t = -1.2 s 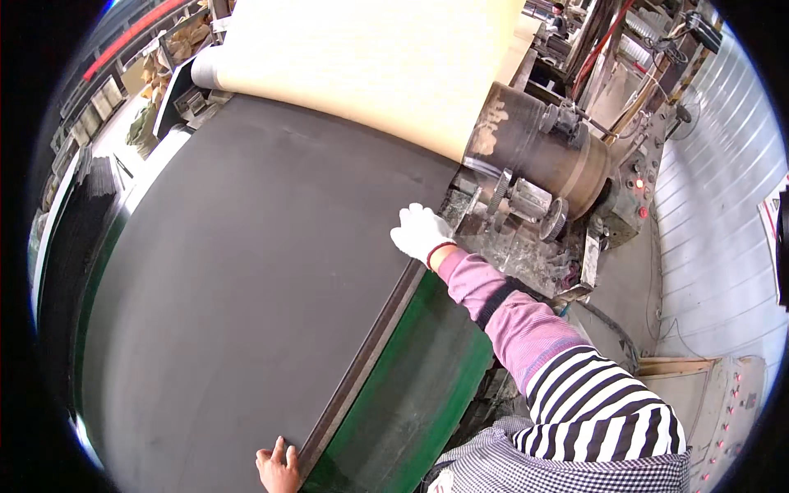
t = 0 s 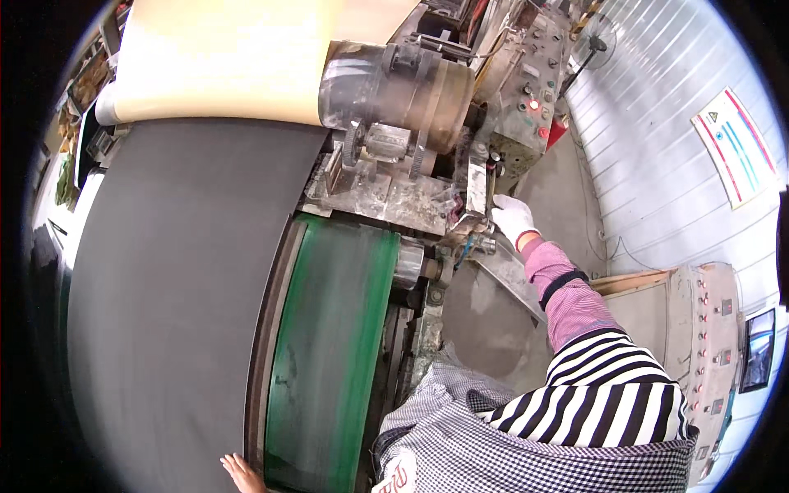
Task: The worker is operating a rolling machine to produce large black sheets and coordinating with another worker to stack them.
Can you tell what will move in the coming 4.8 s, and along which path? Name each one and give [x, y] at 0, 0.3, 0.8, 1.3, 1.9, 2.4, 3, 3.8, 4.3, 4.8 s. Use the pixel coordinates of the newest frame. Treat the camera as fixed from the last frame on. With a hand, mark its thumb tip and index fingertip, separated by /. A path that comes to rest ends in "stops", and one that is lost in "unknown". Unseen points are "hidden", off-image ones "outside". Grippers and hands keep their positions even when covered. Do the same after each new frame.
large black sheet: [179, 283] [174, 278] [187, 254] [161, 288] [171, 236] [171, 236] hidden hidden hidden hidden
large black sheet: hidden hidden [61, 364] [61, 364] [148, 434] [152, 351] [160, 281] [148, 437] [160, 319] [152, 292]
left hand: [240, 461]/[230, 448] [243, 483]/[231, 471] [245, 471]/[233, 460] [257, 374]/[245, 371] [249, 455]/[241, 450] outside [258, 413]/[246, 411] [246, 434]/[246, 444] [240, 469]/[222, 478] [255, 441]/[252, 444]
right hand: [495, 209]/[495, 200] [492, 208]/[494, 200] [494, 208]/[496, 200] [368, 281]/[353, 266] [238, 349]/[234, 344] [268, 234]/[267, 233] [275, 252]/[267, 233] [352, 368]/[362, 370] [364, 385]/[370, 377] [365, 369]/[371, 364]

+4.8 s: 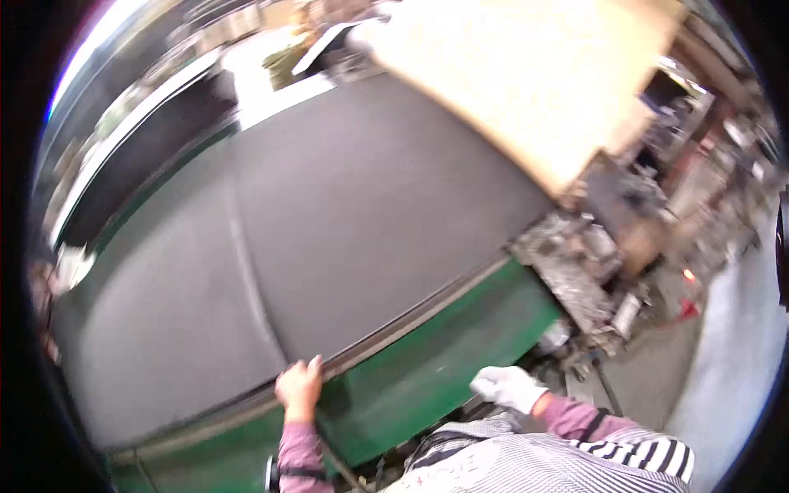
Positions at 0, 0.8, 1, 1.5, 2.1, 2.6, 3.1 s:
large black sheet: [160, 308] [208, 300] [217, 288] [287, 250] [344, 211] [252, 250] [242, 259]
left hand: [319, 367]/[311, 366] [278, 384]/[255, 374] [298, 374]/[278, 365] [240, 402]/[237, 405] [347, 360]/[335, 349] [302, 354]/[292, 358] [330, 349]/[318, 349]
right hand: [476, 384]/[478, 385] [372, 324]/[367, 311] [370, 320]/[365, 311] [457, 261]/[448, 250] [473, 309]/[467, 296] [470, 352]/[472, 357] [454, 379]/[455, 384]

